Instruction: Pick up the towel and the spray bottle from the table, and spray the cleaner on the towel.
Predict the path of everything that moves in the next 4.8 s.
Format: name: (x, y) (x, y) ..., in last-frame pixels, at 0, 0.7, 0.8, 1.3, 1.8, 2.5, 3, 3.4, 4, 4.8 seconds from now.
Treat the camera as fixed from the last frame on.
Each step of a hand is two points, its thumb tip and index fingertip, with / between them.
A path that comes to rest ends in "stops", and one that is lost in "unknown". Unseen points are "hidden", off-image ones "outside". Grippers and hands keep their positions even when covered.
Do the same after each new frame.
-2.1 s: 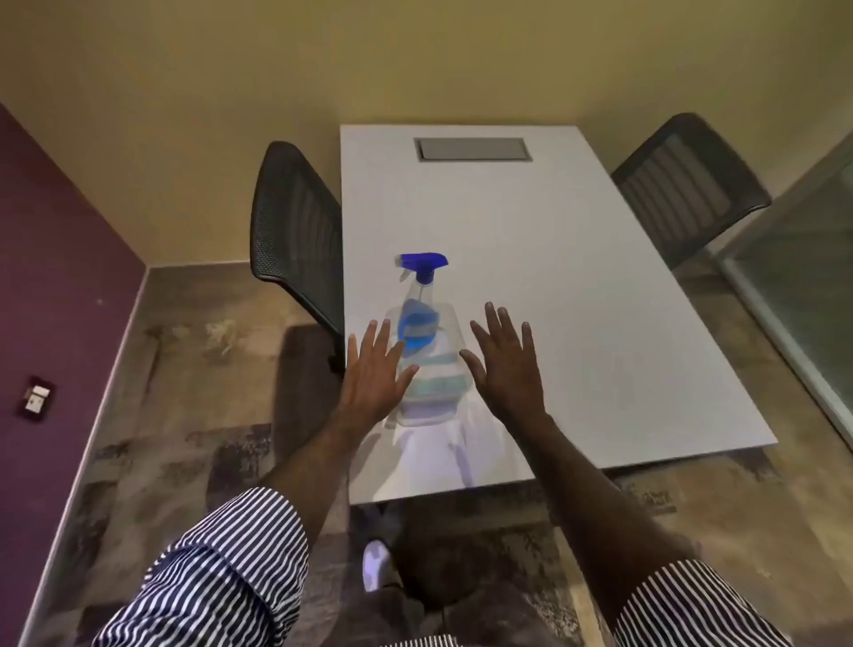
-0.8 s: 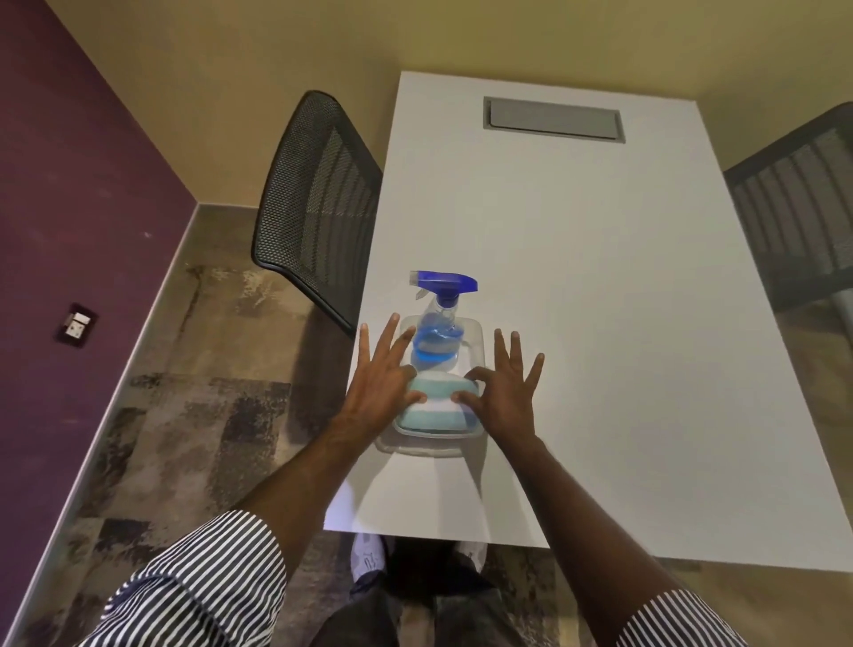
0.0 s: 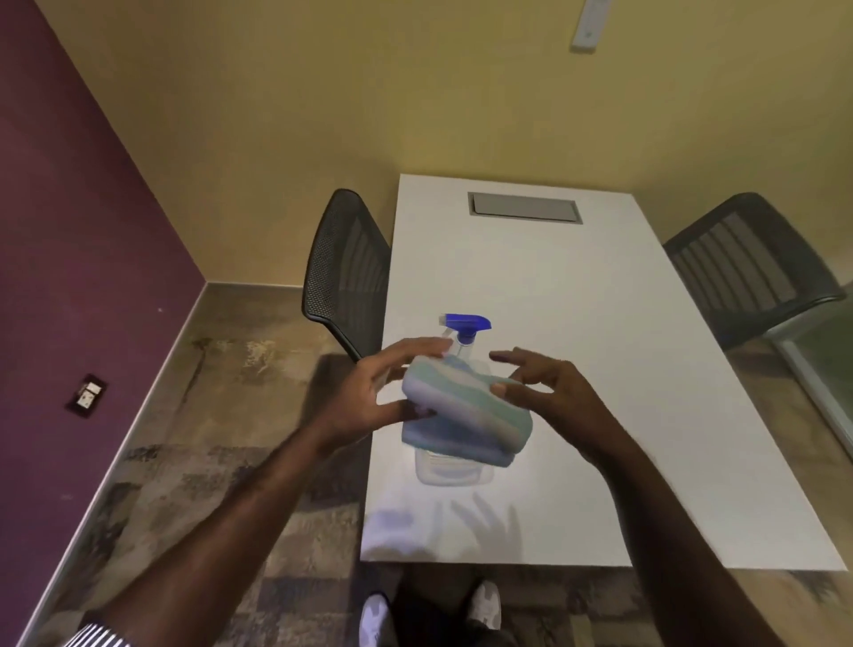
blue and white striped towel: (465, 410) (430, 447) (430, 443) (400, 409) (387, 385) (387, 293) (372, 293) (360, 294) (341, 293) (324, 237)
blue spray bottle: (462, 344) (462, 344) (462, 344) (462, 344) (456, 350) (476, 351) (479, 358) (482, 350) (452, 348) (418, 338)
left hand: (434, 399)/(441, 349) (412, 363)/(436, 348) (414, 363)/(440, 355) (368, 336)/(389, 333) (349, 326)/(365, 329) (325, 246)/(353, 237) (311, 233)/(337, 235) (289, 256)/(317, 249) (266, 259)/(298, 246) (236, 186)/(269, 176)
right hand: (491, 387)/(499, 400) (452, 394)/(443, 386) (448, 390)/(440, 383) (486, 344)/(494, 320) (444, 335)/(437, 328) (421, 317)/(430, 300) (414, 310)/(430, 292) (381, 280)/(408, 261) (364, 280)/(384, 261) (380, 292)/(397, 277)

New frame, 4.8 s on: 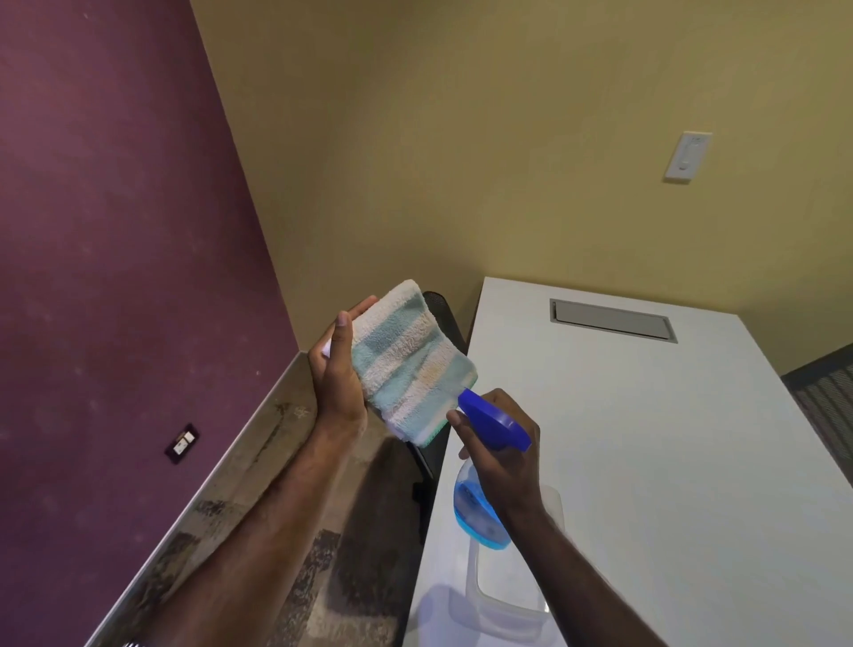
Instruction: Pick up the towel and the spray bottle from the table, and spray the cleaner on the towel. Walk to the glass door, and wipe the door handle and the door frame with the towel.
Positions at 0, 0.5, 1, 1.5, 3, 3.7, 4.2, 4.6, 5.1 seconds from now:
blue and white striped towel: (409, 363) (416, 374) (412, 373) (447, 429) (749, 593) hidden hidden hidden hidden
blue spray bottle: (485, 476) (505, 465) (527, 451) (531, 463) (537, 509) hidden hidden hidden hidden
left hand: (344, 313)/(372, 304) (357, 324)/(385, 317) (355, 324)/(382, 321) (411, 365)/(427, 372) (775, 575)/(737, 400) unknown
right hand: (453, 421)/(471, 409) (471, 416)/(486, 396) (500, 407)/(508, 397) (510, 439)/(511, 438) (848, 586)/outside unknown

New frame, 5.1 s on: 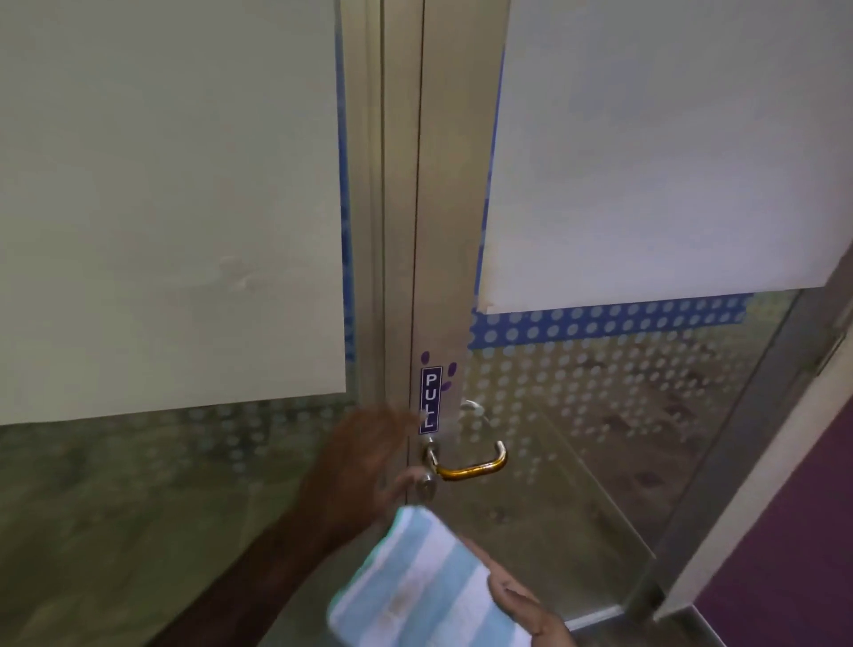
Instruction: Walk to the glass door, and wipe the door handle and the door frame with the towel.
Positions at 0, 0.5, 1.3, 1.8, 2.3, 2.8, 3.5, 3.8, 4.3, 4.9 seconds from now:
blue and white striped towel: (424, 591) (497, 355) (447, 337) (445, 373) (448, 378) (462, 365) (448, 385) (452, 350) (451, 372) (470, 383)
left hand: (419, 469)/(425, 414) (404, 319)/(399, 266) (392, 321)/(396, 271) (394, 322)/(398, 271) (391, 319)/(398, 271) (400, 324)/(399, 271) (402, 327)/(400, 273) (401, 324)/(397, 271) (402, 325)/(399, 271) (407, 334)/(400, 272)
right hand: (485, 617)/(443, 537) (505, 380)/(561, 347) (387, 355)/(438, 320) (404, 393)/(433, 366) (406, 394)/(433, 368) (426, 374)/(453, 348) (413, 401)/(435, 374) (397, 367)/(429, 339) (412, 390)/(431, 359) (447, 392)/(469, 366)

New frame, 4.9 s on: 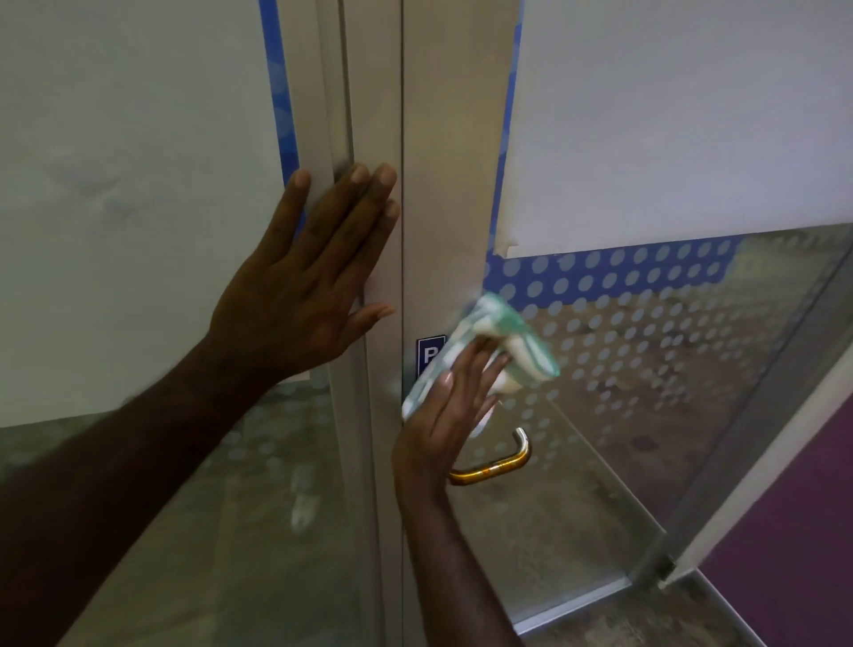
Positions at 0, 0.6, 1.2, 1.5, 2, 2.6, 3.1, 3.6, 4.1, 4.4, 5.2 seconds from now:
blue and white striped towel: (485, 358) (472, 297) (455, 347) (452, 378) (472, 373) (521, 381) (549, 382) (538, 497) (506, 447) (494, 457) (479, 458)
left hand: (395, 288)/(380, 188) (398, 295)/(383, 189) (398, 295)/(379, 188) (397, 296)/(380, 191) (398, 299)/(383, 193) (392, 287)/(380, 188) (588, 341)/(551, 331) (511, 443)/(495, 430) (481, 447)/(457, 445) (400, 363)/(383, 297) (375, 355)/(389, 302)
right hand: (454, 372)/(483, 335) (425, 322)/(457, 276) (410, 376)/(443, 333) (381, 379)/(435, 352) (434, 360)/(483, 353) (559, 381)/(555, 353) (537, 438)/(521, 379) (548, 425)/(584, 359) (493, 476)/(491, 428) (468, 497)/(485, 433) (438, 478)/(442, 439)

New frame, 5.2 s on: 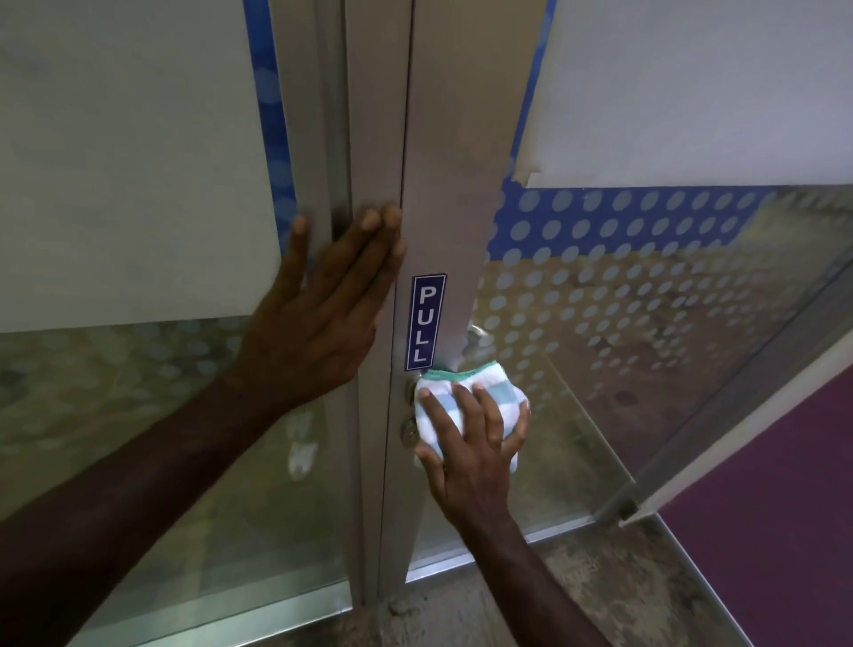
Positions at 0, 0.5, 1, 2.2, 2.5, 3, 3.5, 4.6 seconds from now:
blue and white striped towel: (469, 407) (474, 408) (478, 408) (484, 411) (476, 419) (468, 440) (486, 411) (526, 474)
left hand: (365, 290)/(384, 229) (383, 368)/(396, 322) (376, 362)/(392, 322) (380, 366)/(393, 322) stops
right hand: (425, 424)/(432, 385) (441, 419)/(438, 390) (457, 420)/(440, 407) (448, 412)/(432, 401) (438, 402)/(427, 401) (452, 402)/(459, 418) (515, 391)/(491, 387) (577, 469)/(556, 446)

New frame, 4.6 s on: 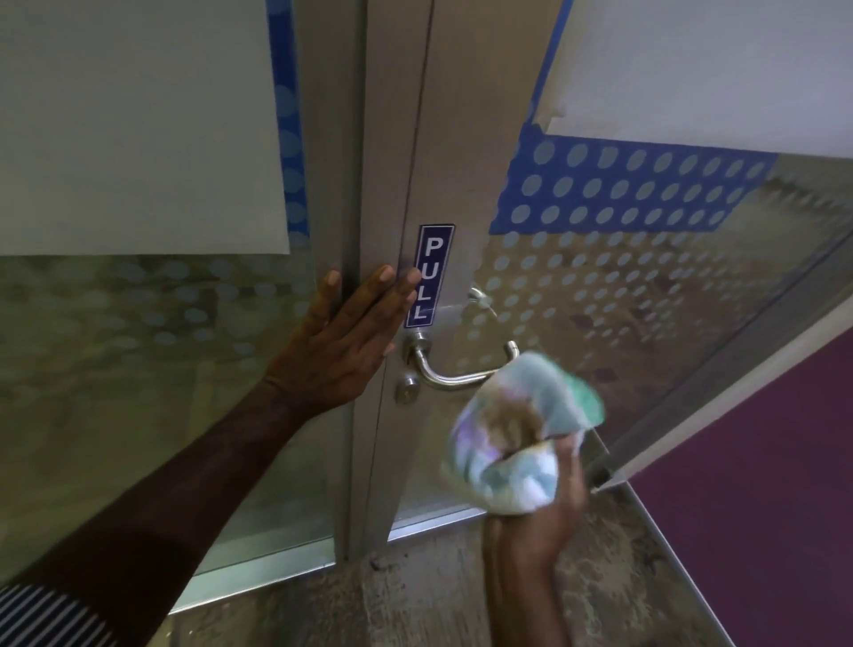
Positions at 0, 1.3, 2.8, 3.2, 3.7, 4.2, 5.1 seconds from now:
blue and white striped towel: (522, 432) (381, 402) (432, 428) (472, 404) (480, 460) (494, 491) (506, 363)
left hand: (383, 321)/(400, 276) (372, 324)/(394, 278) (427, 394)/(405, 398) (473, 378)/(475, 378) (520, 358)/(500, 301) (517, 420)/(517, 403) (421, 264)/(419, 173)
right hand: (574, 427)/(553, 406) (389, 405)/(419, 364) (479, 335)/(496, 296) (527, 298)/(559, 253) (528, 379)/(522, 380) (529, 450)/(496, 427) (472, 380)/(478, 348)

